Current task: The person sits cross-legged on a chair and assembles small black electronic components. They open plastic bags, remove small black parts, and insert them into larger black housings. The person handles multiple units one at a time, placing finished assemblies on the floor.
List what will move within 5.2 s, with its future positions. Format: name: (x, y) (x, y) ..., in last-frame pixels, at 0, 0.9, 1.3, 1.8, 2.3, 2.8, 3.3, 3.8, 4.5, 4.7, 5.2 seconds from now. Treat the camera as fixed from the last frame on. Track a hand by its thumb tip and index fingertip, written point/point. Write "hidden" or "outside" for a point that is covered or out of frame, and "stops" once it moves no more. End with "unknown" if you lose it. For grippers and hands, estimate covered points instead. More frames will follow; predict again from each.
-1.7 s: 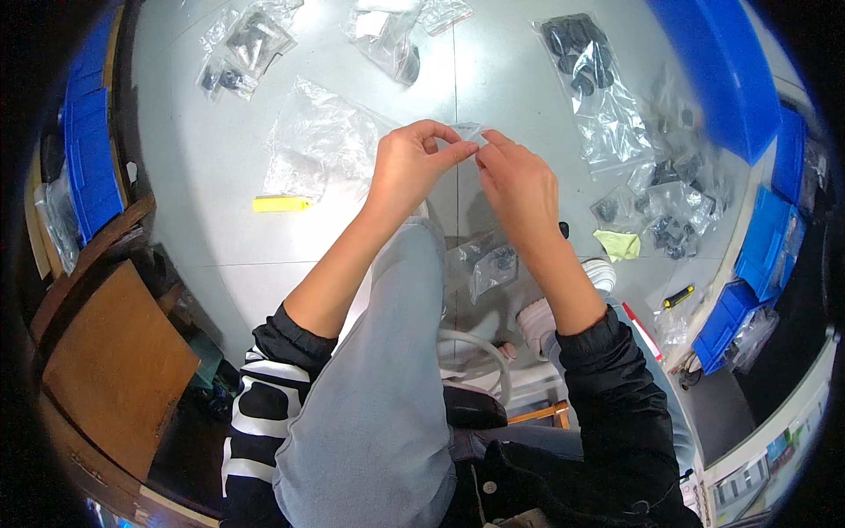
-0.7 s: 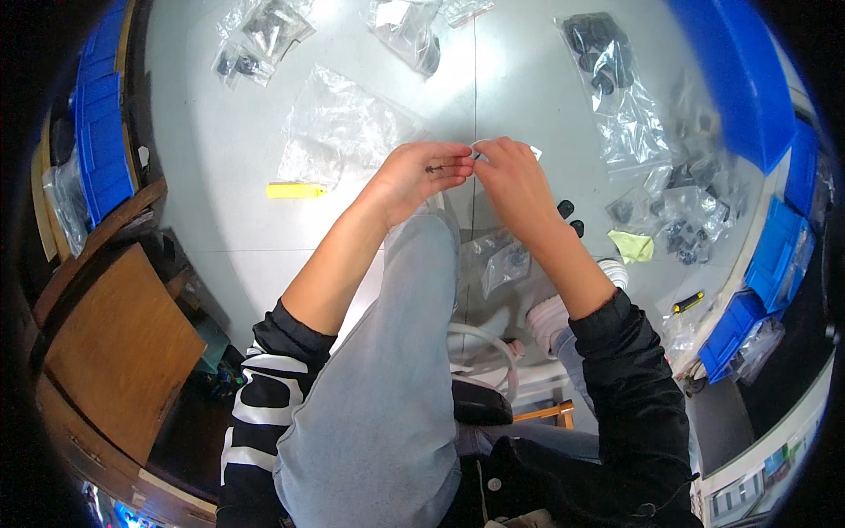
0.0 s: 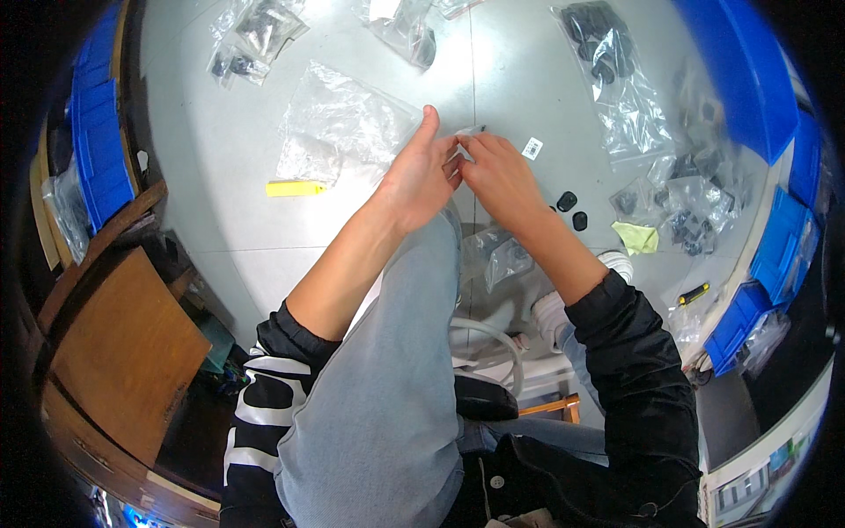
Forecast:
small clear bag of screws: (466, 135) (454, 121) (460, 132) (452, 123) (446, 125) (479, 142) (433, 141) (377, 167) (333, 168) (329, 179) (336, 179)
left hand: (427, 106)/(474, 142) (405, 121)/(431, 117) (436, 135)/(436, 82) (436, 154)/(443, 84) (403, 120)/(410, 81) (386, 150)/(386, 135) (405, 145)/(399, 120) (377, 173)/(370, 160) (318, 168)/(325, 150) (310, 177)/(322, 158) (319, 178)/(331, 161)
right hand: (472, 174)/(468, 163) (459, 156)/(454, 143) (459, 155)/(456, 146) (456, 155)/(457, 151) (457, 162)/(450, 152) (496, 161)/(490, 151) (456, 158)/(449, 148) (405, 193)/(400, 187) (427, 152)/(421, 140) (424, 158)/(419, 149) (420, 158)/(420, 153)

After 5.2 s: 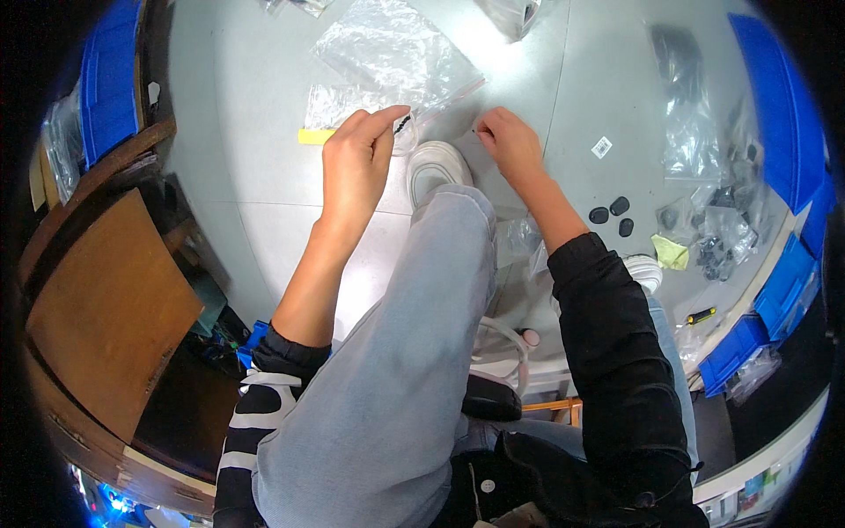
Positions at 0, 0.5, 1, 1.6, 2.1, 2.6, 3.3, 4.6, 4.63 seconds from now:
small clear bag of screws: (404, 132) (410, 132) (494, 121) (582, 108) (609, 118) stops
clear zip bag for black buttons: (522, 18) (522, 18) (522, 18) (522, 18) (537, 22) (554, 106) (551, 114) hidden hidden
left hand: (384, 126)/(402, 109) (392, 129)/(407, 109) (475, 120)/(493, 94) (573, 137)/(593, 115) (531, 76)/(528, 33) (516, 155)/(535, 129) (522, 116)/(530, 88) unknown
right hand: (483, 130)/(483, 126) (478, 132)/(477, 127) (508, 135)/(511, 125) (589, 135)/(582, 128) (651, 205)/(647, 199) (611, 218)/(628, 215) (555, 145)/(551, 147) unknown

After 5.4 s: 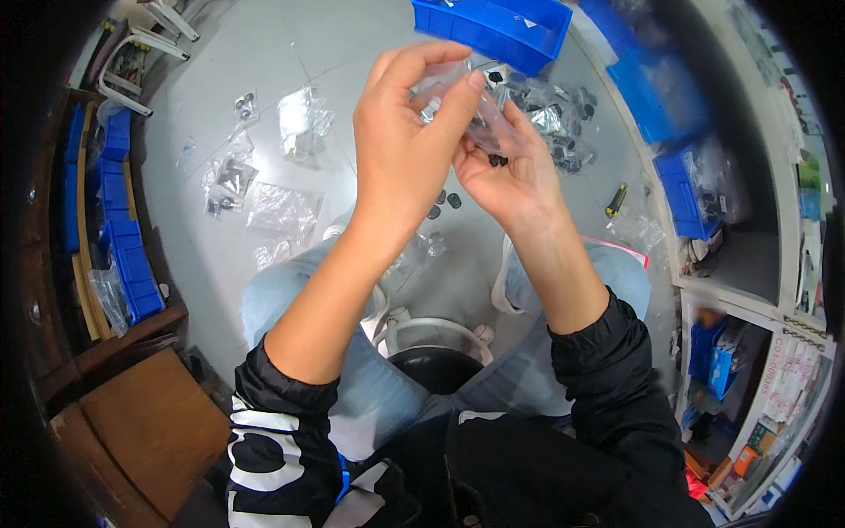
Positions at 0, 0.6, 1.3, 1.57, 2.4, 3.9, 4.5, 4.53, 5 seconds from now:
clear zip bag for black buttons: (469, 108) (465, 107) (469, 100) (415, 67) (369, 214) (365, 206) stops
handful of small black buttons: (496, 156) (483, 158) (476, 158) (477, 157) (450, 211) (459, 194) (475, 212) (474, 215) (459, 259)
single small black button: hidden hidden hidden hidden hidden (486, 188) (504, 204) (505, 202) hidden
left hand: (474, 80)/(462, 58) (454, 77)/(454, 44) (461, 70)/(461, 24) (343, 20)/(381, 9) (341, 202)/(352, 215) (427, 150)/(464, 104) (450, 174)/(478, 145) (452, 176)/(478, 151) (449, 221)/(457, 242)
right hand: (513, 105)/(469, 93) (505, 110)/(464, 97) (499, 110)/(458, 99) (501, 111)/(457, 100) (469, 183)/(442, 172) (495, 195)/(496, 178) (508, 206)/(507, 198) (510, 206)/(510, 199) (504, 206)/(498, 205)

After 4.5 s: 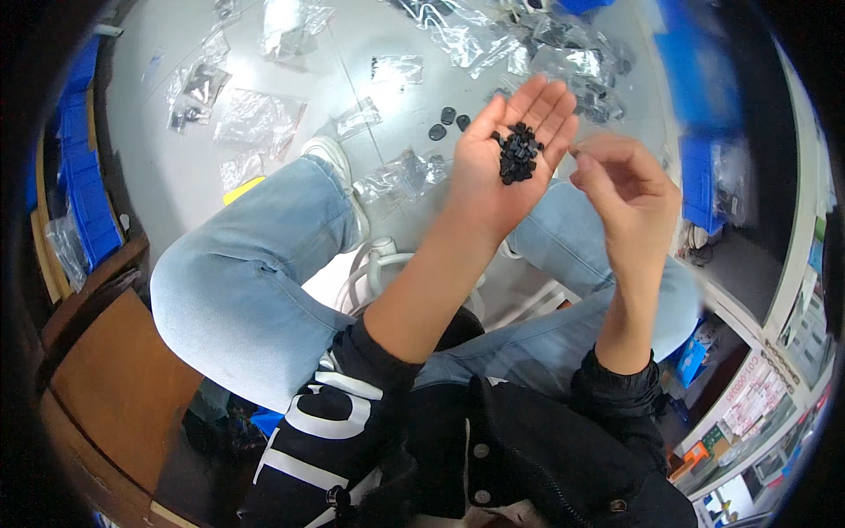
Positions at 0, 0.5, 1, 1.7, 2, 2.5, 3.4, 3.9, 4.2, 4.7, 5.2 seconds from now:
handful of small black buttons: (518, 153) (471, 196) hidden hidden hidden hidden hidden hidden hidden hidden hidden
black oval key fob housing: (466, 123) (466, 123) (465, 127) (535, 78) (581, 52) (597, 59) (591, 35) (507, 20) (529, 39) (536, 43) (526, 40)
single small black button: (574, 152) hidden hidden hidden hidden hidden hidden (623, 91) (643, 109) (654, 108) (677, 101)
left hand: (497, 98)/(539, 75) (465, 148)/(472, 176) (430, 135)/(451, 139) (528, 92)/(543, 60) (569, 69)/(601, 26) (572, 63)/(590, 44) (583, 48)/(603, 22) (509, 20)/(527, 1) (537, 44)/(551, 20) (547, 50)/(561, 26) (541, 40)/(550, 21)
right hand: (581, 159)/(581, 150) (529, 143)/(521, 140) (463, 131)/(475, 129) (552, 114)/(564, 91) (558, 123)/(532, 101) (634, 80)/(574, 49) (637, 79)/(605, 62) (657, 105)/(588, 43) (665, 120)/(605, 50) (664, 124)/(661, 86) (697, 115)/(665, 78)

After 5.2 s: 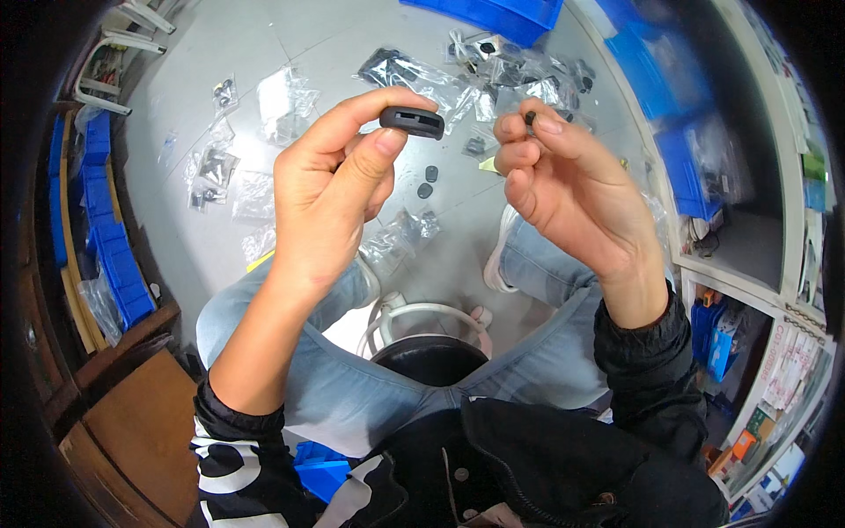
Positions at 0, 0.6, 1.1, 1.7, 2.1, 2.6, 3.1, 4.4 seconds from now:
black oval key fob housing: (412, 121) (413, 122) (417, 123) (461, 140) (467, 148) stops
single small black button: (531, 117) (535, 110) (539, 109) (498, 140) (494, 147) (491, 152) (496, 150) (497, 144)
left hand: (400, 129)/(419, 104) (403, 128)/(420, 103) (407, 131)/(424, 105) (448, 155)/(466, 123) (453, 159)/(469, 133) (454, 163)/(464, 137) stops
right hand: (552, 120)/(517, 104) (564, 121)/(502, 93) (571, 115)/(516, 92) (510, 156)/(507, 133) (504, 160)/(507, 139) (503, 165)/(504, 148) (504, 163)/(505, 147) (510, 156)/(524, 109)

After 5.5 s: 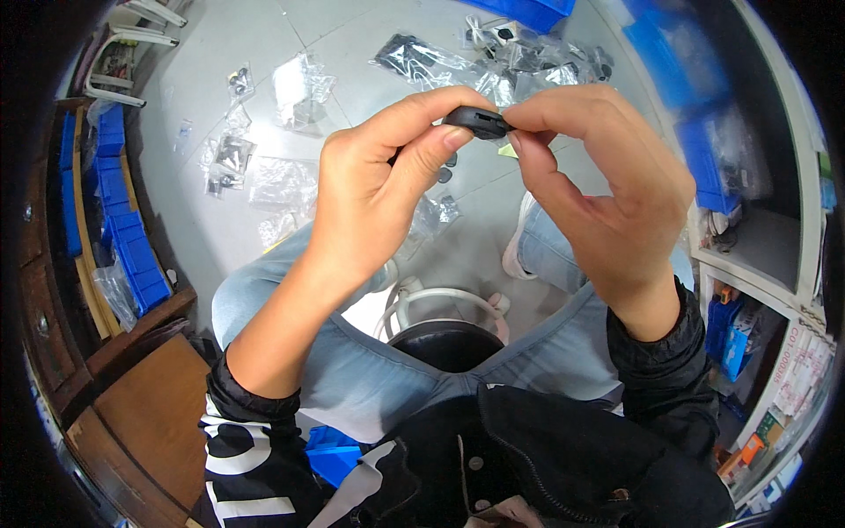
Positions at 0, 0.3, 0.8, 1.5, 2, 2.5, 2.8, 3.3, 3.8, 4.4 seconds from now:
single small black button: (508, 127) (509, 125) (507, 122) (553, 81) (524, 99) (514, 113) (513, 118) (513, 124) (515, 122) (515, 129)
right hand: (538, 136)/(524, 110) (535, 134)/(524, 110) (521, 135)/(520, 120) (565, 79)/(527, 54) (534, 114)/(525, 85) (526, 132)/(528, 108) (523, 139)/(525, 112) (525, 144)/(527, 123) (527, 147)/(523, 115) (519, 148)/(529, 124)

